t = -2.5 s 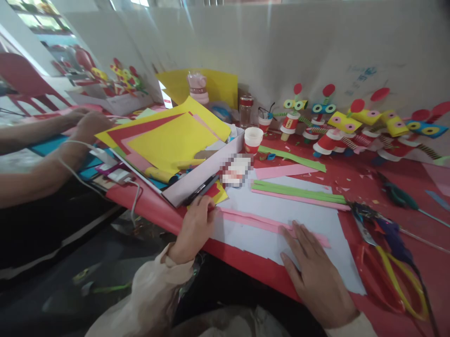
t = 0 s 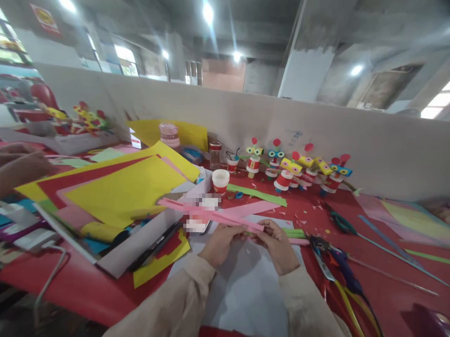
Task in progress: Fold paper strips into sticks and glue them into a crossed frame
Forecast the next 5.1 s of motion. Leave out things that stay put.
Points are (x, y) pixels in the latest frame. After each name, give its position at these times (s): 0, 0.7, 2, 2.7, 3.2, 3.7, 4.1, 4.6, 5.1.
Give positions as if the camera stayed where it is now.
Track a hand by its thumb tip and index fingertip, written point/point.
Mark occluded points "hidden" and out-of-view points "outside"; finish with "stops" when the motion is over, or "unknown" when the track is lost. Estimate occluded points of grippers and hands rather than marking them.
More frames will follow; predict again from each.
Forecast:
folded pink paper strip: (212, 215) (204, 220) (208, 208) (212, 209) (213, 221) (219, 264) (232, 268) (234, 267) (227, 270)
left hand: (249, 226)/(249, 230) (250, 228)/(251, 229) (249, 223)/(247, 225) (243, 219)/(241, 224) (234, 224)/(234, 225) (166, 254)/(169, 234) (227, 268)/(237, 269) (216, 279)/(226, 271) (184, 285)/(199, 276)
right hand: (254, 229)/(257, 228) (258, 228)/(258, 228) (251, 232)/(248, 233) (250, 235)/(246, 232) (255, 241)/(250, 239) (269, 260)/(263, 257) (269, 260)/(262, 260) (268, 268)/(256, 263) (270, 268)/(254, 264)

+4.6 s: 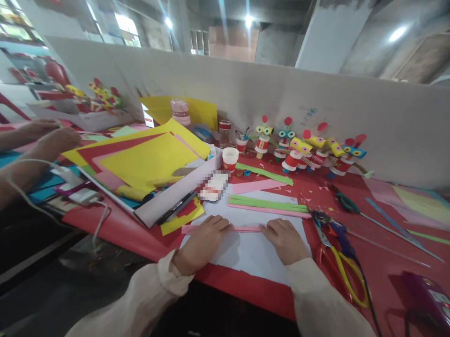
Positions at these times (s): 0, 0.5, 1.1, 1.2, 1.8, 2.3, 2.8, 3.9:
folded pink paper strip: (240, 228) (235, 230) (233, 234) (237, 232) (248, 230) (247, 229) (247, 230) (237, 231)
left hand: (225, 235)/(234, 231) (199, 236)/(211, 231) (203, 245)/(207, 248) (231, 242)/(236, 239) (251, 231)/(251, 233) (233, 231)/(237, 232) (233, 233)/(237, 234) (199, 239)/(213, 238)
right hand: (270, 232)/(260, 227) (272, 232)/(258, 228) (273, 232)/(261, 229) (272, 232)/(261, 229) (265, 227)/(260, 228) (260, 227)/(256, 230) (252, 229)/(250, 233) (265, 234)/(253, 228)

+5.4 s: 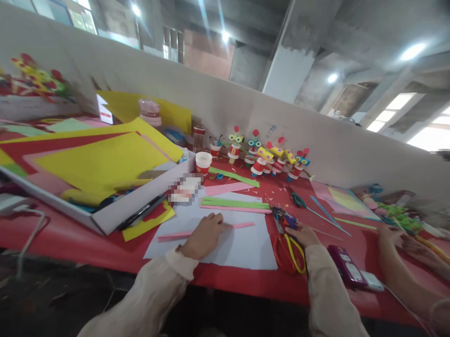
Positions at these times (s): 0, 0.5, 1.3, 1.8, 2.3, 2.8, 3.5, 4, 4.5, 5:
folded pink paper strip: (207, 231) (206, 230) (204, 229) (204, 230) (204, 229) (206, 228) (210, 220) (201, 230) (200, 230) (209, 234)
blue hot glue gun: (287, 220) (274, 213) (247, 225) (247, 224) (256, 221) (264, 220) (280, 217) (280, 217) (280, 217) (282, 212)
left hand: (216, 231)/(231, 231) (219, 226)/(224, 229) (215, 226)/(222, 227) (216, 225)/(222, 229) (215, 225)/(222, 228) (215, 225)/(223, 227) (211, 224)/(219, 222) (209, 225)/(214, 231) (212, 229)/(218, 229) (218, 235)/(224, 237)
right hand: (287, 228)/(291, 228) (268, 225)/(269, 219) (248, 238)/(248, 239) (248, 235)/(250, 237) unknown

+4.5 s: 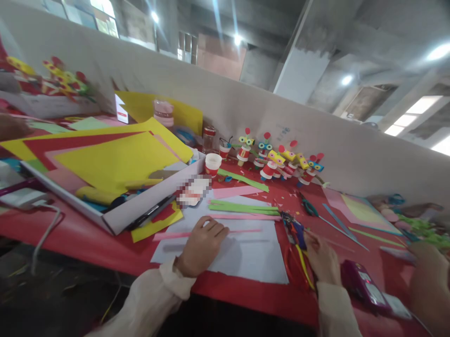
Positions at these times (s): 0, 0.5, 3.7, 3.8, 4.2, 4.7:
folded pink paper strip: (209, 233) (218, 238) (218, 232) (218, 233) (221, 238) (221, 237)
blue hot glue gun: (297, 230) (297, 221) (298, 209) (294, 210) (263, 251) (246, 247)
left hand: (221, 233)/(227, 234) (228, 240)/(233, 242) (209, 235)/(214, 234) (209, 234)/(214, 235) (211, 239)/(215, 241) (210, 240)/(216, 240)
right hand: (305, 235)/(307, 234) (296, 227)/(301, 223) (291, 220)/(296, 217) (287, 221)/(292, 217) (258, 263)/(259, 258) (243, 258)/(242, 259)

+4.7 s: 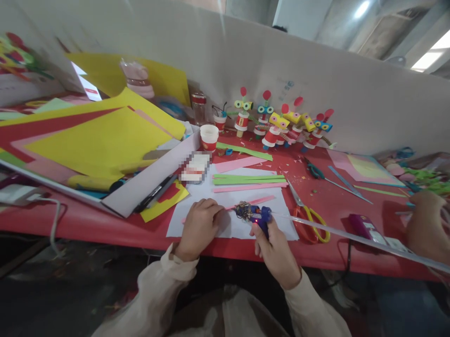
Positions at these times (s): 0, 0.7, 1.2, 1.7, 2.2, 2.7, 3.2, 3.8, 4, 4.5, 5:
folded pink paper strip: (229, 209) (229, 209) (228, 209) (229, 209) (228, 209) (229, 209) (229, 209) (262, 193) (257, 195) (244, 206) (244, 211)
blue hot glue gun: (258, 215) (265, 211) (279, 208) (287, 203) (291, 200) (297, 200) (304, 196) (308, 192) stops
left hand: (219, 212)/(225, 212) (222, 211)/(225, 213) (219, 212)/(225, 212) (220, 211)/(225, 211) (221, 211)/(225, 212) (221, 210)/(224, 211) (222, 211)/(225, 212) (227, 207)/(232, 215) (228, 209)/(229, 222) (210, 215)/(215, 221) (217, 218)/(222, 225)
right hand: (254, 225)/(253, 225) (262, 219)/(261, 215) (276, 214)/(275, 209) (284, 209)/(282, 207) (287, 207)/(287, 207) (295, 206)/(294, 203) (297, 198)/(296, 204) (242, 208)/(240, 210) (237, 209)/(237, 215) (292, 187)/(291, 188) (238, 214)/(237, 219)

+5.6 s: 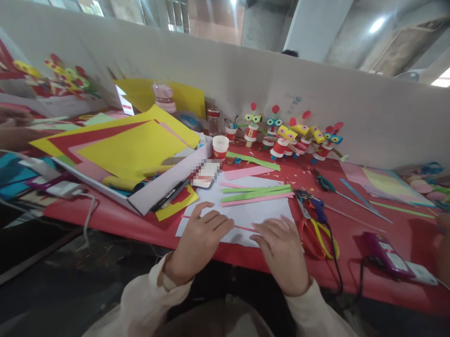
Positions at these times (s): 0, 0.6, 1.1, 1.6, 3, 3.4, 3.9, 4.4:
folded pink paper strip: (243, 228) (214, 220) (214, 220) (244, 198) (259, 187) (260, 184) hidden hidden
bunch of green and pink paper sticks: (257, 195) (257, 195) (257, 195) (257, 195) (261, 189) (260, 186) stops
left hand: (226, 225)/(234, 229) (226, 223)/(225, 226) (225, 222)/(224, 223) unknown
right hand: (258, 235)/(254, 230) (251, 239)/(247, 247) (260, 242)/(259, 230) (273, 203)/(265, 199) (267, 195)/(262, 186) (264, 198)/(256, 189) stops

